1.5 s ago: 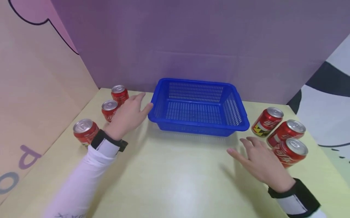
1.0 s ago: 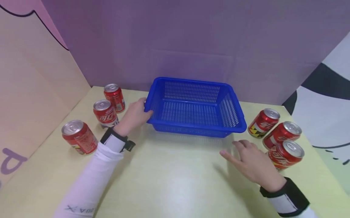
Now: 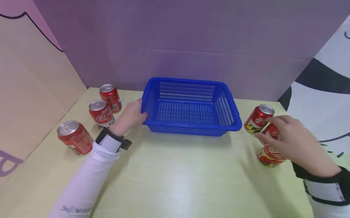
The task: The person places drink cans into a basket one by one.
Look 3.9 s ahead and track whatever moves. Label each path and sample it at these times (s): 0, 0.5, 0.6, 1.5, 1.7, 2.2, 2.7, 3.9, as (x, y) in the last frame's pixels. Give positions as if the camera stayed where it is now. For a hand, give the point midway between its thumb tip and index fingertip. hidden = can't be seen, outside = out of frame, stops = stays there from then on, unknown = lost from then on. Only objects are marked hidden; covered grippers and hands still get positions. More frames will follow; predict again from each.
red cola can with yellow graphic: (273, 155) (273, 155) (273, 155) (272, 147) (270, 146) (264, 140) (270, 125) (231, 81)
right hand: (260, 130) (272, 135) (271, 137) (267, 147) (266, 145) (261, 142) (269, 128) (227, 87)

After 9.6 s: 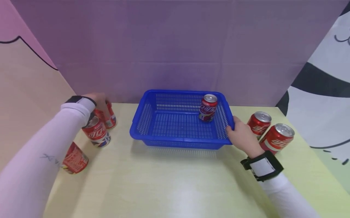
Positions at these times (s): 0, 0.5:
red cola can with barcode: (106, 114) (111, 100)
left hand: (111, 112) (117, 99)

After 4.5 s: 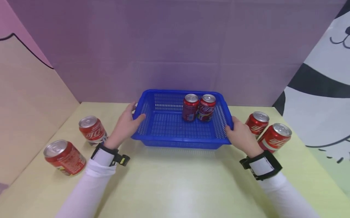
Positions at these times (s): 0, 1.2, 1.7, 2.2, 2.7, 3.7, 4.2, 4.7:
red cola can with white band: (275, 138) (275, 138) (275, 138) (275, 138) (271, 139) (273, 140) (276, 138) (259, 118)
right hand: (229, 121) (235, 115) (268, 119) (264, 130) (263, 134) (266, 137) (272, 135) (256, 114)

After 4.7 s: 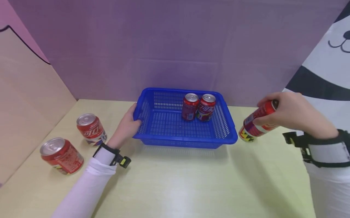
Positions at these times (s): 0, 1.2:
red cola can with white band: (262, 119) (180, 106)
right hand: (256, 114) (173, 107)

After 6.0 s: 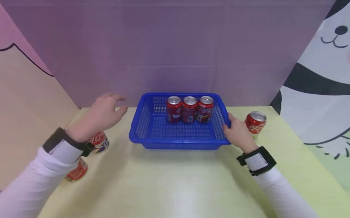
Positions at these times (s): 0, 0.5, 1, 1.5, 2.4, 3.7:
red cola can with blue and white graphic: (97, 140) (97, 140) (97, 139) (96, 139) (96, 132) (170, 111)
left hand: (128, 103) (110, 114) (106, 128) (103, 134) (102, 128) (176, 109)

